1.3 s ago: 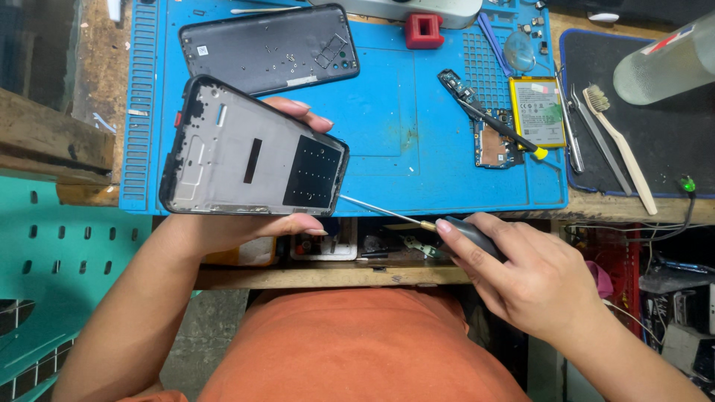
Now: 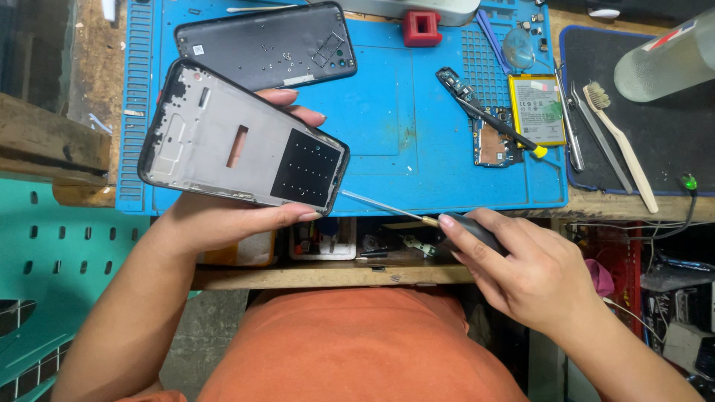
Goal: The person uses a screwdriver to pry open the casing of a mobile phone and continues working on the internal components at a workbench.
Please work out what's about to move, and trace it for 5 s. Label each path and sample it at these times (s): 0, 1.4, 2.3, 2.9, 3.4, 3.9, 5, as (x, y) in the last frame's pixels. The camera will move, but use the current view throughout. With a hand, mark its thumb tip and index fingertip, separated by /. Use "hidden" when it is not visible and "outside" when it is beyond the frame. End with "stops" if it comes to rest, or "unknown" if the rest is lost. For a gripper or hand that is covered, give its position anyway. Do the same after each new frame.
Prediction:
gray and black phone frame: (244, 145) (251, 143) (258, 103) (269, 100) (313, 110) (314, 113) (318, 114)
electric screwdriver with long thin shaft: (451, 228) (456, 204) (447, 205) (457, 211) (439, 223) (439, 219) (434, 231)
left hand: (313, 218)/(293, 100) (316, 229)/(288, 85) (305, 156)/(296, 85) (285, 136)/(323, 129) (305, 130)/(340, 153) (310, 133)/(342, 155) (320, 140)/(341, 154)
right hand: (465, 256)/(443, 220) (465, 234)/(451, 195) (459, 236)/(441, 196) (469, 239)/(454, 200) (455, 253)/(433, 220) (454, 248)/(431, 212) (473, 263)/(427, 227)

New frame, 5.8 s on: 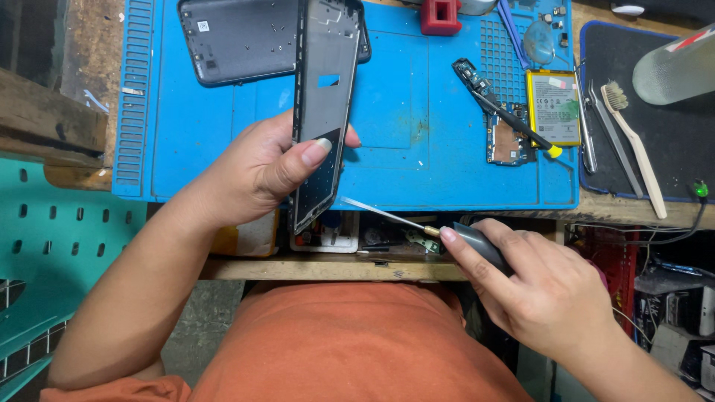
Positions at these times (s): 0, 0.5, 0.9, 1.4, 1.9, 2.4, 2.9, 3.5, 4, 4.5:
gray and black phone frame: (325, 103) (324, 106) (293, 115) (284, 122) (290, 123) (290, 123) (282, 122) (259, 130) (244, 144) (263, 195)
electric screwdriver with long thin shaft: (451, 238) (447, 239) (439, 251) (440, 247) (437, 251) (438, 249) (435, 252) (433, 252) (435, 251) (462, 238)
left hand: (320, 148)/(349, 140) (318, 161)/(349, 143) (306, 186)/(335, 144) (304, 196)/(333, 147) (307, 197)/(333, 149) (305, 197)/(332, 148) (302, 199)/(329, 140) (297, 218)/(303, 96) (299, 238)/(294, 110) (326, 245)/(312, 126)
right hand: (481, 270)/(445, 231) (478, 275)/(443, 234) (451, 284)/(434, 246) (456, 280)/(436, 242) (460, 282)/(433, 245) (459, 278)/(434, 243) (456, 282)/(431, 246) (443, 285)/(431, 248) (444, 283)/(433, 245) (469, 267)/(463, 229)

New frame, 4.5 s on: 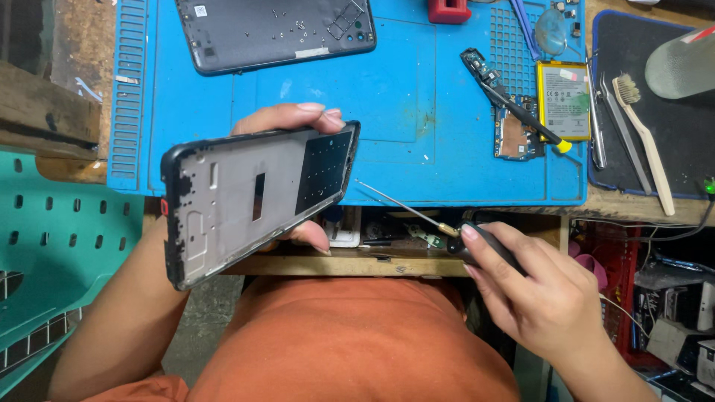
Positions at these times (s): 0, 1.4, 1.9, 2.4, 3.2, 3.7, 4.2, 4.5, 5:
gray and black phone frame: (263, 192) (262, 198) (262, 206) (266, 219) (265, 230) (262, 222) (259, 213) (257, 207) (254, 204)
electric screwdriver with long thin shaft: (465, 237) (458, 230) (456, 238) (454, 239) (452, 242) (452, 243) (453, 235) (453, 234) (443, 248)
left hand: (327, 244)/(314, 121) (327, 250)/(305, 137) (331, 252)/(315, 141) (333, 257)/(317, 152) (332, 260)/(313, 169) (328, 256)/(308, 161) (328, 256)/(311, 147) (326, 254)/(310, 141) (324, 252)/(294, 139)
right hand: (471, 266)/(466, 228) (473, 262)/(454, 225) (472, 265)/(449, 229) (475, 269)/(449, 232) (470, 269)/(448, 234) (468, 270)/(448, 235) (475, 266)/(450, 229) (473, 264)/(450, 228) (456, 278)/(440, 241)

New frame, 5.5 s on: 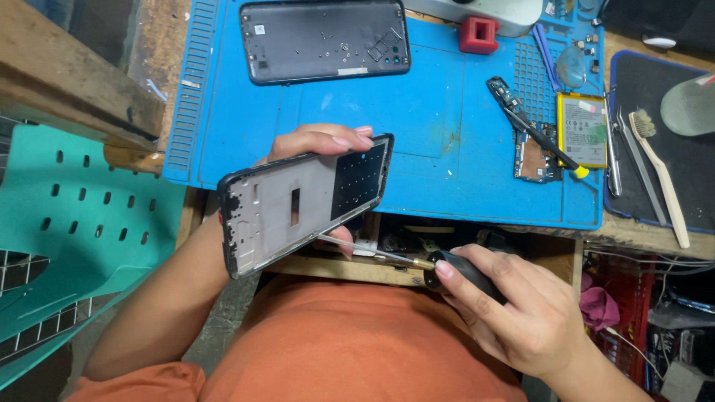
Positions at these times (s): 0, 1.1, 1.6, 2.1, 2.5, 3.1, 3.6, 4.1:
gray and black phone frame: (305, 201) (286, 200) (298, 199) (294, 196) (322, 139) (395, 153) (415, 154) (415, 154)
electric screwdriver with long thin shaft: (438, 268) (435, 265) (429, 267) (449, 272) (524, 253) (504, 261) (468, 262) (443, 273)
left hand: (354, 249)/(344, 150) (342, 260)/(318, 145) (320, 287)/(339, 167) (307, 296)/(339, 162) (358, 200)/(340, 82) (417, 144)/(424, 100) (467, 166)/(490, 160) (421, 185)/(434, 180)
right hand: (458, 297)/(442, 264) (451, 291)/(439, 258) (445, 288)/(433, 261) (461, 294)/(454, 268) (520, 275)/(565, 233) (513, 294)/(520, 238) (484, 296)/(478, 239) (461, 294)/(439, 240)

